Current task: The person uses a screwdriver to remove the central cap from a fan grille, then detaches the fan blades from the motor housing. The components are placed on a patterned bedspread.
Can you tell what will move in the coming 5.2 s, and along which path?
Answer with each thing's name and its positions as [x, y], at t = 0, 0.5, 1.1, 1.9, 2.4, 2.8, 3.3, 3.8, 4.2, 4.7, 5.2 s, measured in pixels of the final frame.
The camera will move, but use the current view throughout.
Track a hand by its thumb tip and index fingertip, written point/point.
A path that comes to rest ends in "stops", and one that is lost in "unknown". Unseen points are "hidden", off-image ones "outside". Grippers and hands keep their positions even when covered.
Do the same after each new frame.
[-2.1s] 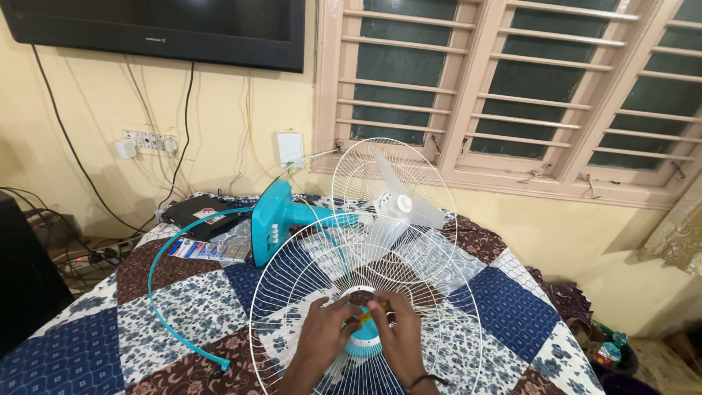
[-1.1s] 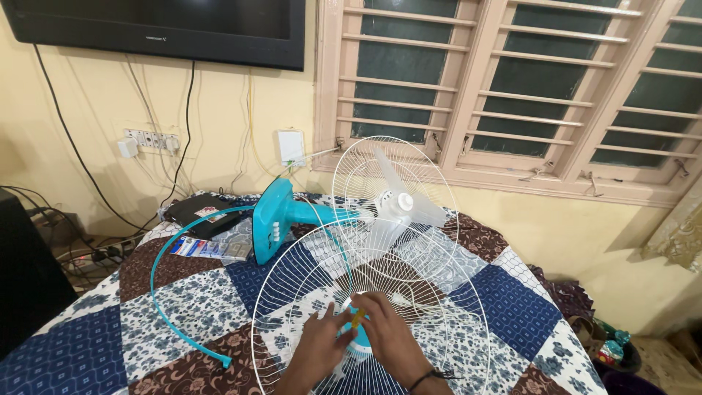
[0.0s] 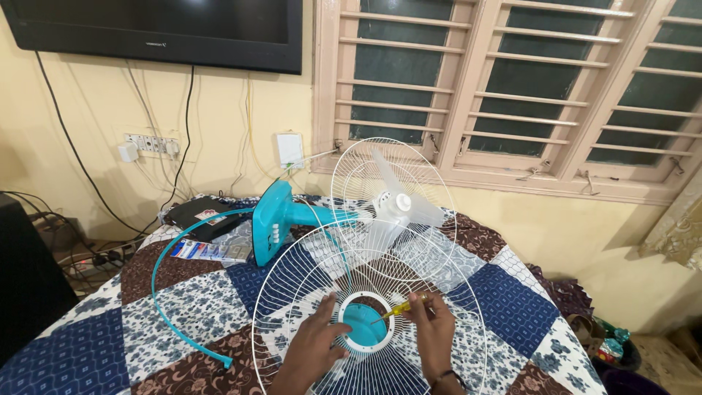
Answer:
white wire front fan grille: [366, 318] [361, 294] stops
yellow-handled screwdriver: [397, 311] [388, 314] [390, 320] [458, 308] [506, 349] [478, 346] [472, 345] [463, 350] stops
left hand: [349, 357]/[352, 329] [343, 330]/[343, 312] [366, 325]/[347, 275] [382, 337]/[377, 290] [392, 329]/[381, 292] [390, 331]/[377, 296] [389, 331]/[374, 291] [389, 328]/[371, 287] [392, 325]/[371, 285] [386, 328]/[361, 280] [336, 303]/[325, 268]
right hand: [414, 295]/[409, 298] [407, 304]/[403, 302] [406, 309]/[404, 306] [466, 326]/[475, 331] [503, 368]/[509, 377] [476, 366]/[484, 376] [468, 362]/[478, 365] [489, 347]/[487, 345] [445, 315]/[446, 312] [394, 307]/[392, 301] [387, 310]/[383, 305]

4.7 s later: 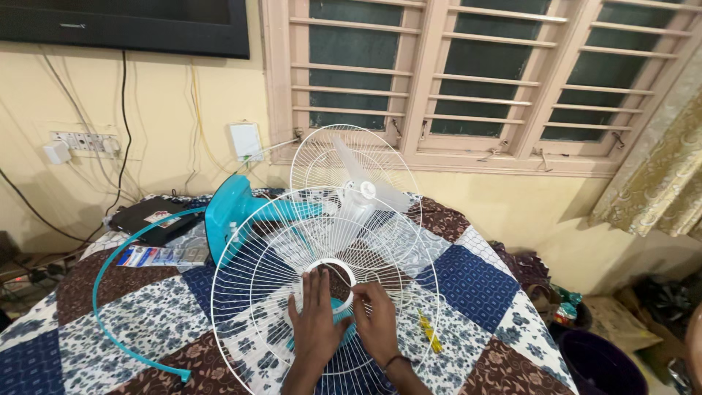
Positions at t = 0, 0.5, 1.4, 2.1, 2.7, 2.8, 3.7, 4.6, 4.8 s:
white wire front fan grille: [328, 286] [327, 286] [329, 289] [327, 291] [331, 290] [332, 292] [330, 303] [325, 287] [326, 288]
left hand: [351, 318]/[322, 273] [297, 299]/[283, 264] [300, 314]/[292, 282] [297, 314]/[292, 281] [317, 322]/[310, 285] [319, 325]/[314, 288] [364, 338]/[349, 302] [355, 316]/[342, 300] [355, 316]/[343, 298]
right hand: [357, 297]/[355, 291] [351, 300]/[347, 296] [306, 311]/[313, 309] [312, 317]/[317, 315] [342, 302]/[341, 293] [363, 309]/[363, 300] [392, 321]/[390, 313] [423, 341]/[425, 335] [429, 339]/[427, 332]

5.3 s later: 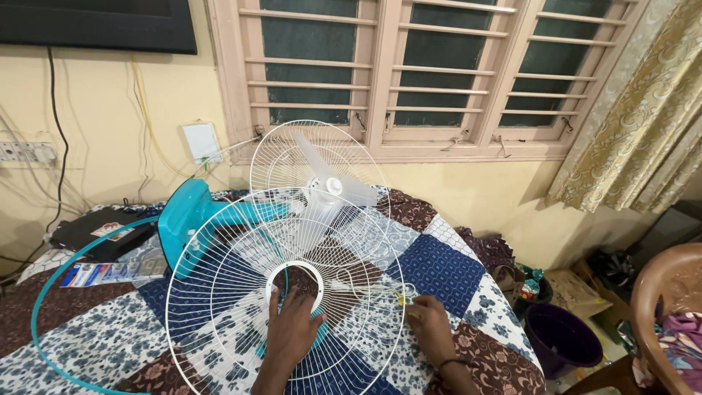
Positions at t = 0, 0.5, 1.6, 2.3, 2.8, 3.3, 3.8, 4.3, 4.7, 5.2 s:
white wire front fan grille: [294, 290] [293, 290] [293, 291] [295, 289] [297, 291] [303, 285] [319, 281] [314, 286] [314, 285] [309, 292]
round teal grille cap: [313, 328] [313, 328] [313, 328] [313, 328] [313, 328] [313, 328] [302, 322] [196, 312] [189, 291] [306, 288]
left hand: [326, 315]/[313, 301] [324, 315]/[313, 301] [288, 298]/[279, 278] [207, 336]/[168, 333] [179, 336]/[195, 329] [189, 333]/[207, 322] [259, 322]/[239, 319] [222, 322]/[168, 308] [230, 304]/[168, 277] [327, 314]/[297, 263]
right hand: [405, 317]/[404, 309] [404, 325]/[392, 314] [320, 361]/[327, 319] [331, 342]/[339, 306] [387, 308]/[410, 293] [408, 313]/[397, 304] [423, 315]/[414, 305] [417, 316]/[410, 308] stops

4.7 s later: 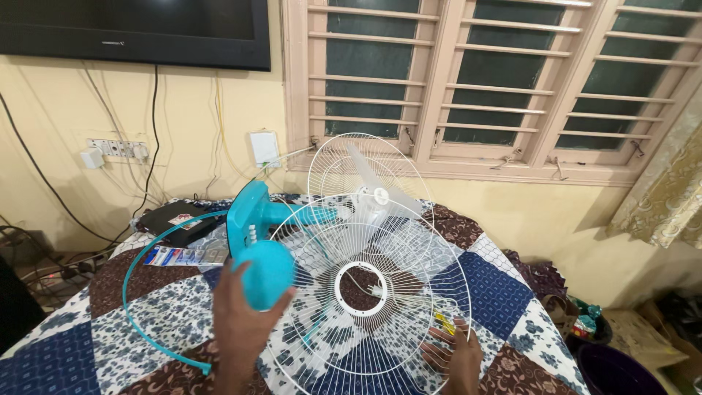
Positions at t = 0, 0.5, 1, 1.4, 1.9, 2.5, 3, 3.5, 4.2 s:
white wire front fan grille: [361, 289] [358, 293] [332, 306] [307, 311] [259, 331] [243, 338] [263, 335] [262, 324] [261, 338]
round teal grille cap: [264, 274] [360, 287] [323, 287] [288, 291] [230, 310] [219, 315] [247, 335] [242, 322] [221, 354]
left hand: [290, 292]/[242, 262] [375, 316]/[350, 263] [343, 309]/[315, 271] [312, 315]/[294, 289] [254, 337]/[253, 306] [256, 339]/[251, 312] [317, 348]/[303, 312] [286, 338]/[295, 301] [279, 340]/[281, 307]
right hand: [461, 331]/[456, 320] [458, 333]/[451, 321] [440, 331]/[437, 320] [415, 329]/[412, 319] [371, 328]/[371, 320] [354, 328]/[352, 321] [373, 330]/[373, 329] [371, 334]/[372, 329] [363, 330]/[374, 319]

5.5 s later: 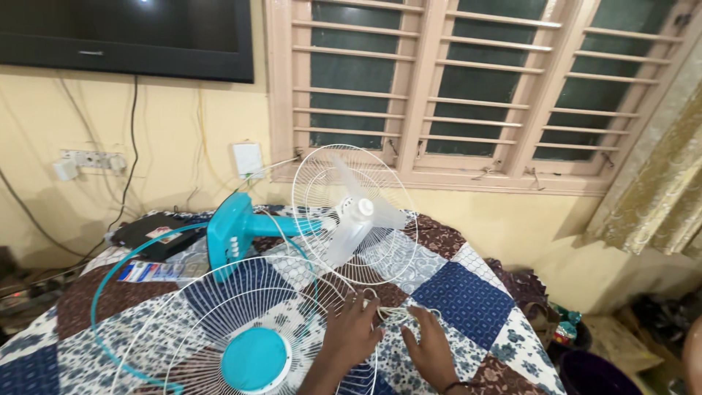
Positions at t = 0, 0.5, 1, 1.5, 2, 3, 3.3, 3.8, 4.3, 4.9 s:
white wire front fan grille: [254, 358] [245, 346] [235, 326] [215, 317] [208, 314] [199, 291] [189, 278] [191, 284] [204, 303] [206, 299]
teal table fan with white blades: [335, 222] [335, 222] [331, 218] [328, 222] [328, 226] [341, 234] [339, 233] [342, 229] [340, 233] [334, 243]
left hand: [384, 334]/[374, 296] [366, 342]/[347, 303] [343, 365]/[343, 318] [328, 350]/[322, 324] [313, 349]/[314, 313] [263, 370]/[286, 328] [238, 366]/[260, 328] [218, 384]/[233, 359] [208, 382]/[222, 355] [272, 330]/[262, 291]
right hand: [404, 329]/[411, 309] [377, 309]/[382, 288] [365, 302]/[368, 267] [355, 303]/[359, 289] [347, 305]/[349, 295] [344, 313]/[348, 307] [347, 309]/[345, 302] [345, 294]/[349, 283] [341, 300]/[347, 286] [332, 366]/[326, 326]

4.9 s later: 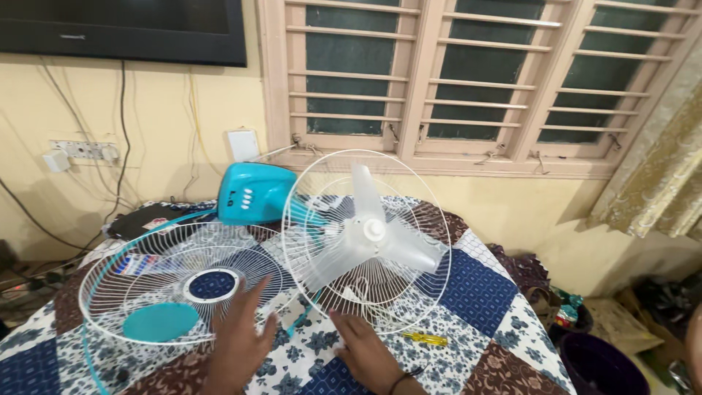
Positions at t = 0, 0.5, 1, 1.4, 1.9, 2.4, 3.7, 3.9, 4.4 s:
yellow-handled screwdriver: [426, 339] hidden hidden hidden hidden [409, 378] [441, 322] stops
teal table fan with white blades: [338, 230] [343, 232] [340, 233] [341, 243] [335, 244] stops
left hand: [276, 317]/[266, 278] [310, 295]/[283, 255] [293, 297]/[269, 259] [279, 304]/[268, 264] [340, 274]/[320, 245] [367, 272]/[339, 236] [364, 272]/[340, 248] stops
right hand: [337, 352]/[331, 313] [398, 325]/[404, 298] [388, 340]/[406, 346] [389, 327]/[393, 315] [378, 293]/[392, 256] [409, 379]/[415, 370] [427, 348]/[433, 334] [412, 351]/[421, 335] [438, 329]/[439, 327]

